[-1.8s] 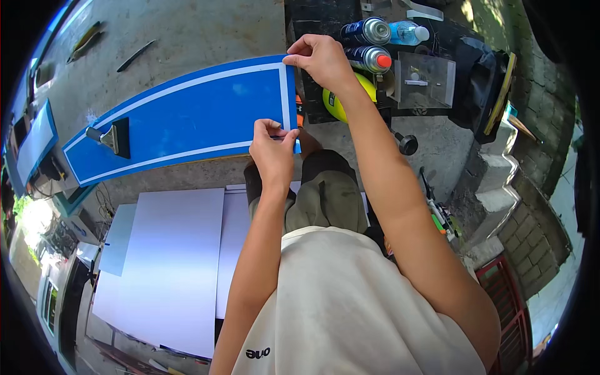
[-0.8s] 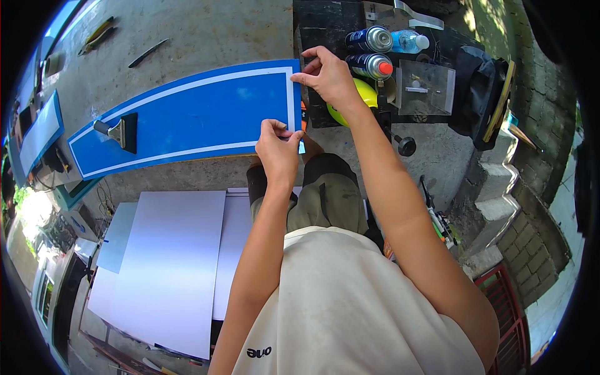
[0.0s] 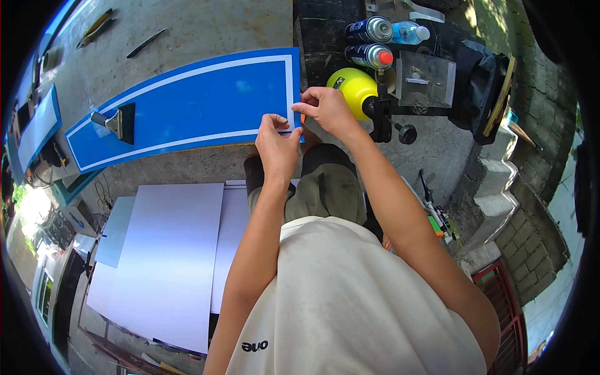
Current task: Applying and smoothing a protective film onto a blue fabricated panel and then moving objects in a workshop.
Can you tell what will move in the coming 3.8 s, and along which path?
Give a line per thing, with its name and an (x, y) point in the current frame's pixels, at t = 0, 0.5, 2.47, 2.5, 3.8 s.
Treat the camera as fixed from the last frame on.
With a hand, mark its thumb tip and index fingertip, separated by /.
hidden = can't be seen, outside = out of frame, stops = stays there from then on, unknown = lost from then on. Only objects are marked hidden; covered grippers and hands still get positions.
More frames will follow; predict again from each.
yellow and black utility knife: hidden hidden (46, 178) (46, 178) (55, 158)
left hand: (300, 130)/(283, 125) (296, 132)/(280, 129) (319, 129)/(307, 120) (318, 128)/(307, 119) (70, 154)/(68, 158)
right hand: (295, 109)/(303, 104) (295, 114)/(301, 109) (162, 92)/(159, 82) (167, 98)/(163, 88) (180, 169)/(181, 161)

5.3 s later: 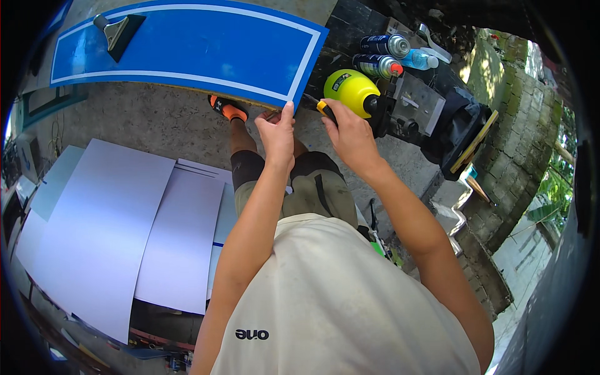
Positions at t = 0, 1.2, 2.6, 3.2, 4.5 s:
yellow and black utility knife: (325, 110) hidden (312, 114) (309, 87) (322, 84)
left hand: (291, 103)/(275, 109) (292, 108)/(271, 107) (292, 107)/(272, 107) (294, 111)/(265, 107) (275, 142)/(281, 113)

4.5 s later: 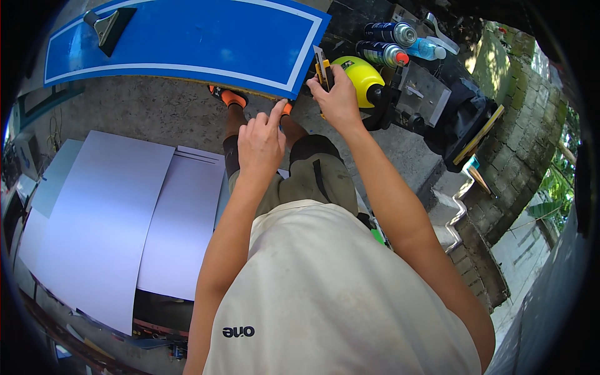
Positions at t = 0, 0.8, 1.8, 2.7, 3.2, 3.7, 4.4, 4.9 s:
yellow and black utility knife: (324, 73) (324, 79) (325, 78) (304, 88) (302, 87) (328, 72) (320, 87) (316, 82)
small blue film scrap: hidden hidden hidden (294, 92) (292, 97) (278, 119) (262, 148) (252, 151)
left hand: (275, 130)/(281, 101) (266, 126)/(292, 92) (276, 125)/(295, 98) (269, 118)/(290, 91) (270, 123)/(288, 95) (278, 129)/(300, 101) (256, 153)/(261, 129) (248, 156)/(247, 132)
right hand: (309, 81)/(319, 80) (309, 85)/(317, 84) (312, 84)/(323, 78) (297, 97)/(304, 87) (298, 95)/(303, 87) (313, 77)/(319, 80) (299, 94)/(308, 91) (295, 94)/(306, 89)

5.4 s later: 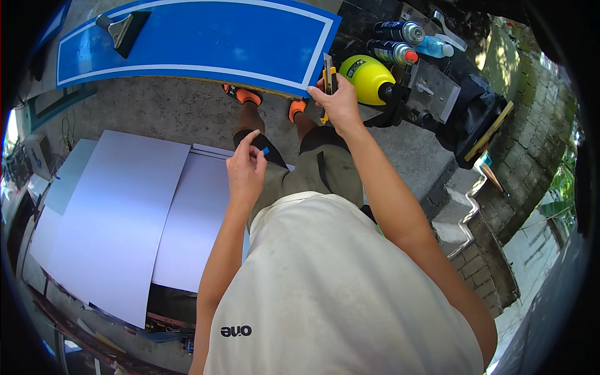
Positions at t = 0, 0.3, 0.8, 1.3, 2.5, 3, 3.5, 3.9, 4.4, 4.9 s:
black-handled metal squeegee: (118, 30) (118, 30) (118, 30) (118, 30) (118, 30) (118, 30) (130, 18) (48, 93) (77, 94) (151, 14)
yellow and black utility knife: (329, 80) (328, 80) (330, 81) (334, 88) outside outside outside outside outside outside
small blue film scrap: (265, 151) (264, 150) (254, 150) (198, 147) (44, 115) (55, 78) (48, 82) (41, 83) stops
left hand: (260, 155)/(257, 132) (259, 154)/(255, 132) (251, 152)/(242, 131) (201, 144)/(197, 131) (49, 115)/(44, 119) (59, 74)/(53, 79) (51, 79)/(44, 86) (60, 98)/(63, 72) (77, 89)/(81, 65) (129, 10)/outside
right hand: (311, 91)/(317, 87) (310, 92)/(319, 89) (311, 88)/(320, 86) (325, 88)/(328, 80) outside (143, 4)/outside (147, 28)/(152, 10) (65, 73)/(73, 72) (80, 101)/(88, 86) (156, 24)/(165, 24)

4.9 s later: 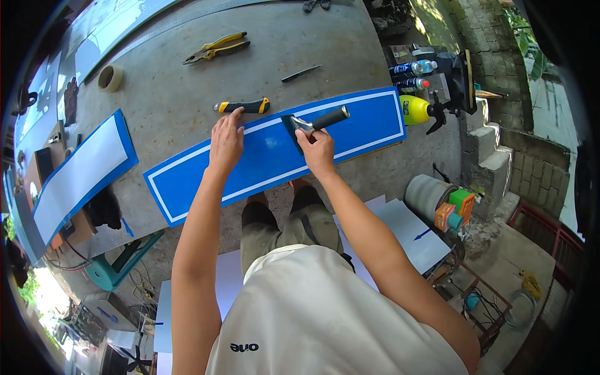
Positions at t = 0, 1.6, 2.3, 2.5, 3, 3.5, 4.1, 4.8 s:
black-handled metal squeegee: (307, 125) (438, 95) (431, 141) (424, 128) (403, 104) (401, 78) (412, 85) (426, 126)
yellow and black utility knife: (243, 107) (248, 87) stops
left hand: (241, 129)/(240, 108) (292, 145)/(287, 126) (386, 120)/(390, 96) (382, 115)/(385, 93) (352, 124)/(356, 99) (353, 122)/(356, 99) (357, 123)/(364, 103) (383, 117)/(388, 95)
right hand: (297, 133)/(300, 131) (431, 95)/(429, 90) (421, 141)/(420, 136) (416, 129)/(416, 125) (401, 109)/(400, 105) (399, 83)/(397, 80) (405, 91)/(407, 89) (416, 128)/(415, 128)

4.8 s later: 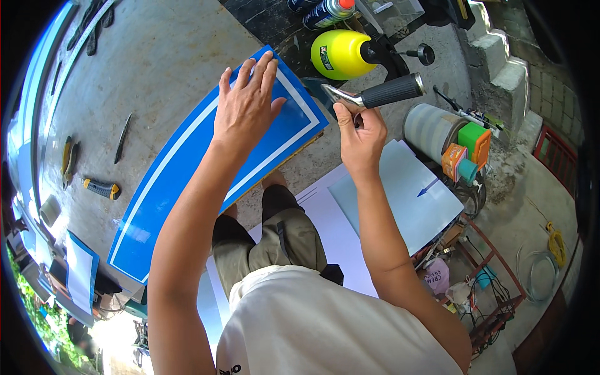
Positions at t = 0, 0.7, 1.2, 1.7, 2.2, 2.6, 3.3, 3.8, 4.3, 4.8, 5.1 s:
black-handled metal squeegee: (352, 100) (355, 102) (277, 52) (325, 33) (316, 93) (360, 122) (349, 118) (361, 119) (219, 174) (163, 144) (138, 195)
left hand: (281, 98)/(274, 59) (273, 94)/(261, 61) (256, 160)/(253, 137) (255, 163)/(251, 139) (263, 108)/(284, 70) (271, 110)/(278, 74) (284, 144)/(271, 109) (268, 195)/(267, 177) (223, 238)/(209, 229) (205, 265)/(192, 263) (202, 274)/(193, 270)
right hand: (336, 106)/(338, 103) (340, 107)/(342, 107) (283, 56)/(282, 51) (306, 51)/(316, 49) (299, 93)/(305, 99) (344, 116)/(345, 121) (337, 119)/(340, 122) (344, 117)/(349, 122) (217, 181)/(218, 174) (168, 140)/(160, 141) (143, 191)/(136, 192)

